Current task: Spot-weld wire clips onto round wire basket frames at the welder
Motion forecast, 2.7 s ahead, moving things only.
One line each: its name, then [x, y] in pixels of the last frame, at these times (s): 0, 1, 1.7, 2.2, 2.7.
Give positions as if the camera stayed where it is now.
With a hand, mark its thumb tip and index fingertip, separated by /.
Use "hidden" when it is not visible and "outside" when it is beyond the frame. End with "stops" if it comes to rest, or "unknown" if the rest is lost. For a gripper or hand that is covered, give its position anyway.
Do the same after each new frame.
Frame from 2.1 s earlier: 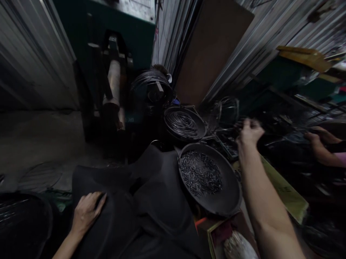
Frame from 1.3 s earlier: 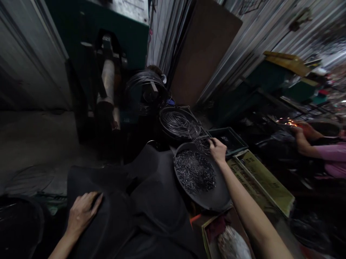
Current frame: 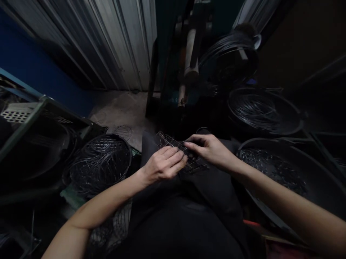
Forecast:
round wire basket frame: [181, 153] [175, 154] [179, 156] [192, 158] [197, 166]
left hand: [183, 159]/[187, 158] [181, 170]/[182, 170] [155, 175]/[154, 175] [183, 159]/[179, 153] [189, 167]/[184, 160]
right hand: [184, 143]/[182, 146] [180, 157]/[180, 161] [190, 159]/[189, 162] [213, 154]/[213, 156] [220, 156]/[221, 158]

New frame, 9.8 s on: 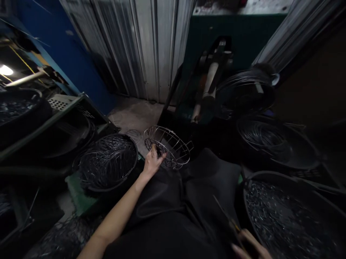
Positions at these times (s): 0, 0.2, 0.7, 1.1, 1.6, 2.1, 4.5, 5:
yellow-and-black pliers: [230, 218] [240, 202] [243, 154] [190, 164] [291, 153] [288, 151] hidden [285, 144]

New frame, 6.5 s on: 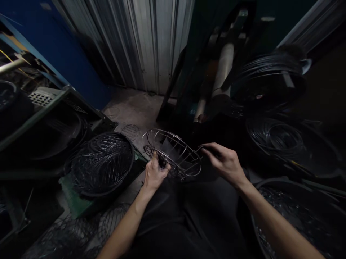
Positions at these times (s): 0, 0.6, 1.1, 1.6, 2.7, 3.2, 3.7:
round wire basket frame: [173, 153] [173, 163] [186, 186] [185, 183] hidden hidden [207, 170]
small round wire grille: hidden hidden hidden hidden [181, 194] [134, 101] hidden
left hand: [166, 163]/[160, 154] [174, 163]/[179, 160] [185, 190]/[187, 188] [192, 207]/[189, 204] [162, 186]/[163, 188] [138, 94]/[138, 88] [165, 146]/[175, 143]
right hand: [202, 151]/[198, 149] [179, 148]/[175, 148] [189, 166]/[185, 167] [188, 183]/[185, 188] unknown

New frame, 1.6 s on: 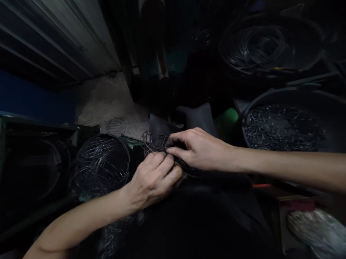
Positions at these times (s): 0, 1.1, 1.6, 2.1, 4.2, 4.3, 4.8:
round wire basket frame: [165, 153] hidden hidden [188, 126] [182, 132] [182, 134] [180, 133]
yellow-and-black pliers: [281, 69] hidden hidden hidden hidden hidden [265, 65]
small round wire grille: hidden [174, 160] [83, 96] hidden hidden hidden hidden
left hand: [179, 171]/[177, 169] [140, 169]/[145, 170] [71, 83]/[67, 76] [135, 126]/[149, 117] [159, 120]/[155, 116] [159, 121]/[156, 116] [160, 123]/[157, 120]

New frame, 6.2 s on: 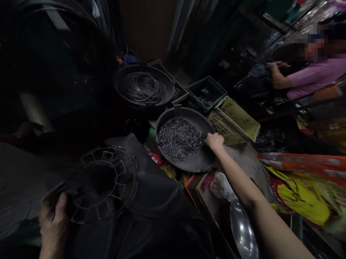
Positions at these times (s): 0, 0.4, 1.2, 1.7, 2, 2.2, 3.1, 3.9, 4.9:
round wire basket frame: [101, 184] [102, 184] [107, 188] [107, 188] [85, 207] [68, 233] [109, 189] [106, 187] [106, 187]
yellow-and-black pliers: [205, 137] [187, 142] [194, 144] [198, 145] stops
large wire ring: hidden hidden [148, 92] [136, 124] [124, 154] [107, 197] [110, 190] [107, 188] [105, 187]
left hand: [67, 194]/[61, 186] [68, 191]/[65, 185] [66, 197]/[58, 193] [55, 200]/[50, 194] outside/[5, 208] outside/[16, 215] [63, 219]/[63, 203] [60, 217]/[63, 204] [58, 218]/[69, 204]
right hand: [203, 140]/[206, 138] [189, 146]/[191, 141] [157, 100]/[157, 99] unknown

